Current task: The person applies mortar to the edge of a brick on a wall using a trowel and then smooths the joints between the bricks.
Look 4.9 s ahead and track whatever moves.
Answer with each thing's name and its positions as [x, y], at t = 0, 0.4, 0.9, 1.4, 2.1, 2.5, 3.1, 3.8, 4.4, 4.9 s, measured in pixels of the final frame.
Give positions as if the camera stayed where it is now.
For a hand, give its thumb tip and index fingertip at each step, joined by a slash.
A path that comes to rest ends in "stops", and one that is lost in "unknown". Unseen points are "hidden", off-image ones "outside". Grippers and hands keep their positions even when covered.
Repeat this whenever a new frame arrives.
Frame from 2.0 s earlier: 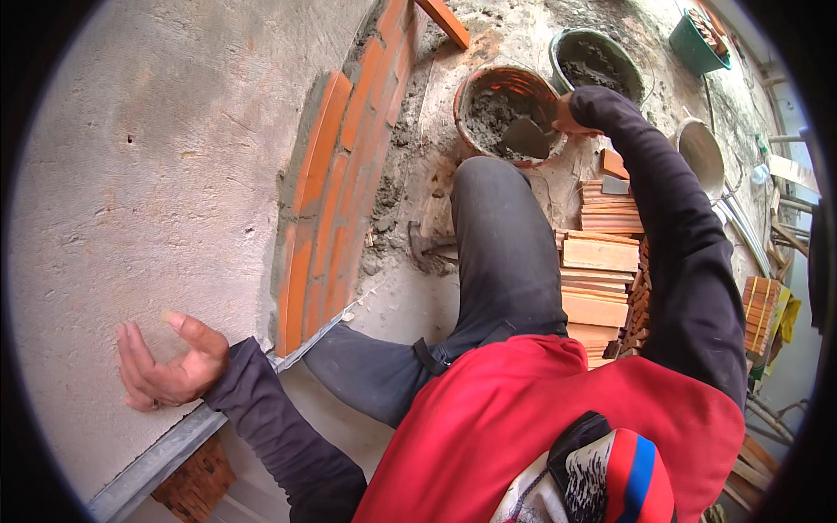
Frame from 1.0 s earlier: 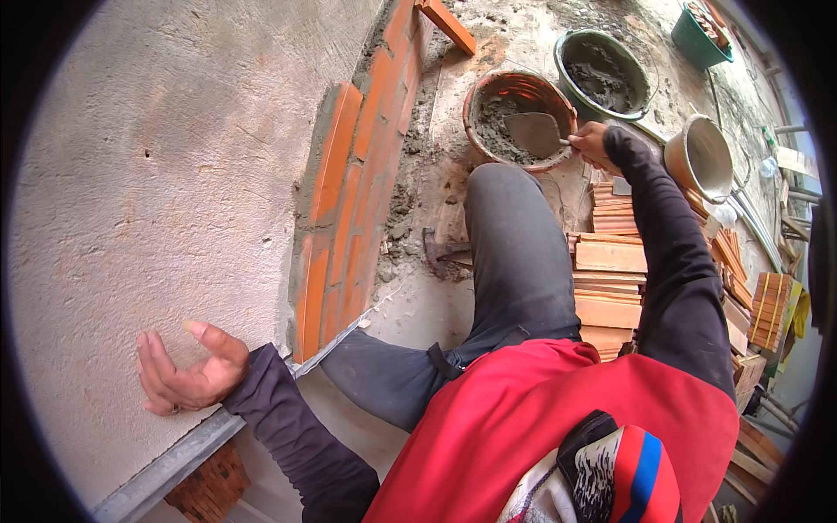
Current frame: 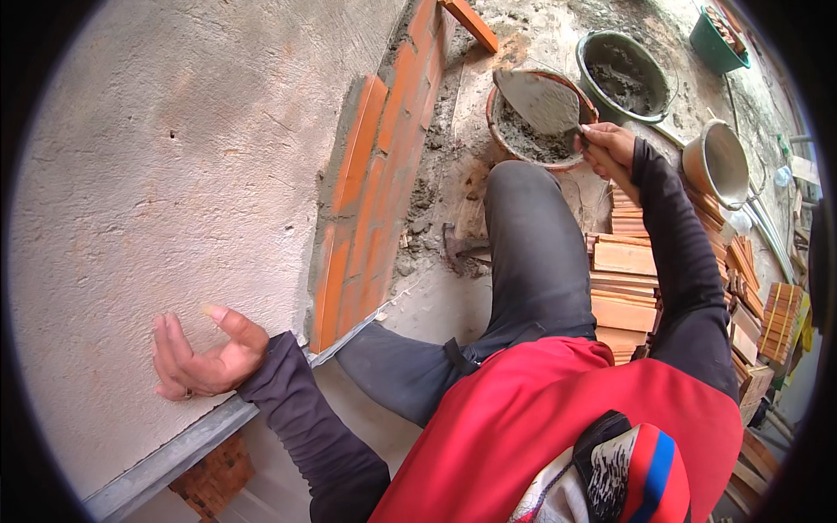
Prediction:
metal trowel with wooden handle: [553, 111] [412, 189] [368, 212] [382, 220] [386, 215] [390, 224] [378, 170] [383, 199] [384, 172] [436, 198]
left hand: [206, 307]/[168, 314] [208, 308]/[170, 312] [206, 307]/[169, 311] [207, 308]/[168, 312] [208, 307]/[170, 311] [207, 306]/[171, 312] [206, 306]/[169, 310] [207, 308]/[171, 312] [214, 311]/[173, 313] [225, 290]/[197, 274]
right hand: [582, 128]/[579, 148] [438, 209]/[441, 227] [376, 225]/[379, 240] [392, 236]/[392, 251] [402, 244]/[410, 249] [409, 249]/[417, 253] [387, 193]/[391, 208] [404, 224]/[412, 235] [403, 198]/[410, 209] [410, 165]/[416, 174]

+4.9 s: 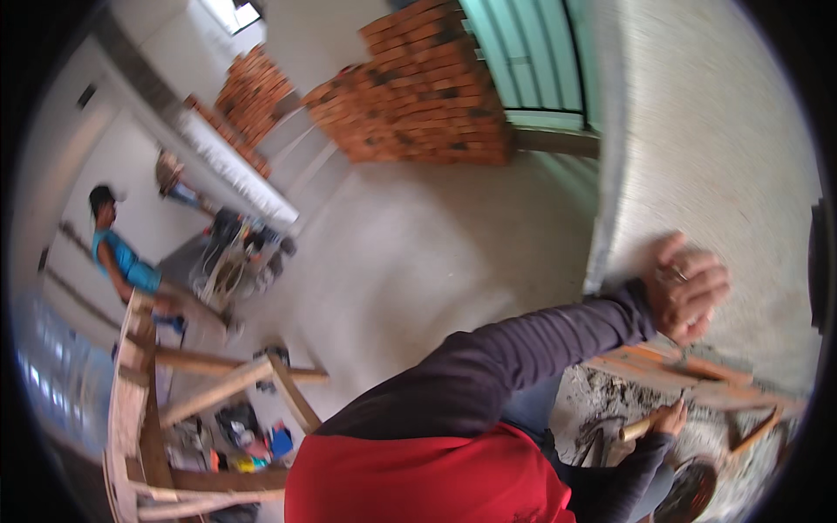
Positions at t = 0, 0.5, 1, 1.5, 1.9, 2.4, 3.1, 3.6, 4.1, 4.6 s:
metal trowel with wooden handle: [654, 418] [636, 445] [690, 400] [651, 376] [654, 381] [659, 386] [645, 375] [670, 387] [685, 386] [695, 384]
left hand: [702, 308]/[718, 288] [709, 308]/[732, 287] [701, 304]/[715, 275] [701, 295]/[712, 265] [701, 295]/[712, 262] [700, 292]/[710, 261] [699, 289]/[713, 263] [701, 289]/[713, 259] stops
right hand: [683, 400]/[675, 403] [669, 427]/[660, 423] [675, 414]/[660, 415] [634, 385]/[617, 384] [639, 389]/[621, 386] [644, 397]/[625, 399] [632, 390]/[615, 393] [659, 396]/[644, 397] [673, 394]/[659, 396] [686, 393]/[671, 395]

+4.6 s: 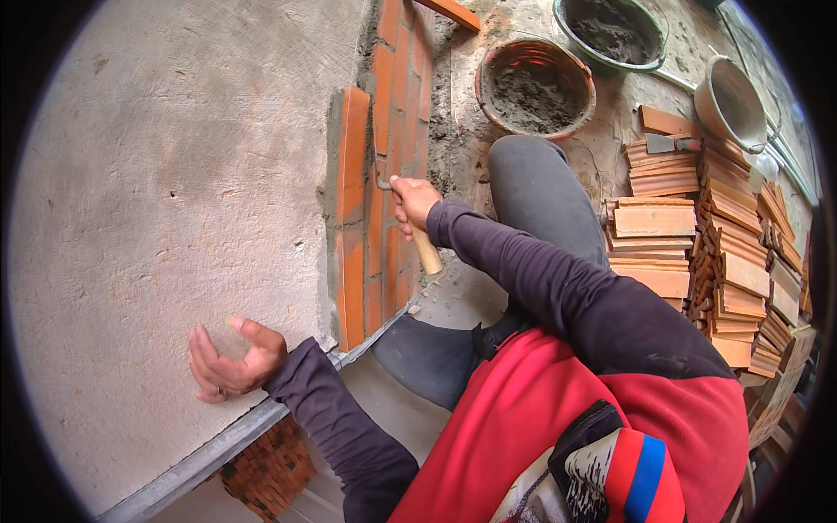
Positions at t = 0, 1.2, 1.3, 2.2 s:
metal trowel with wooden handle: [379, 173] [417, 86] [408, 70] [412, 72]
right hand: [393, 179]/[399, 201] [438, 113]/[449, 115] [429, 98]/[442, 99] [433, 125]/[433, 107]

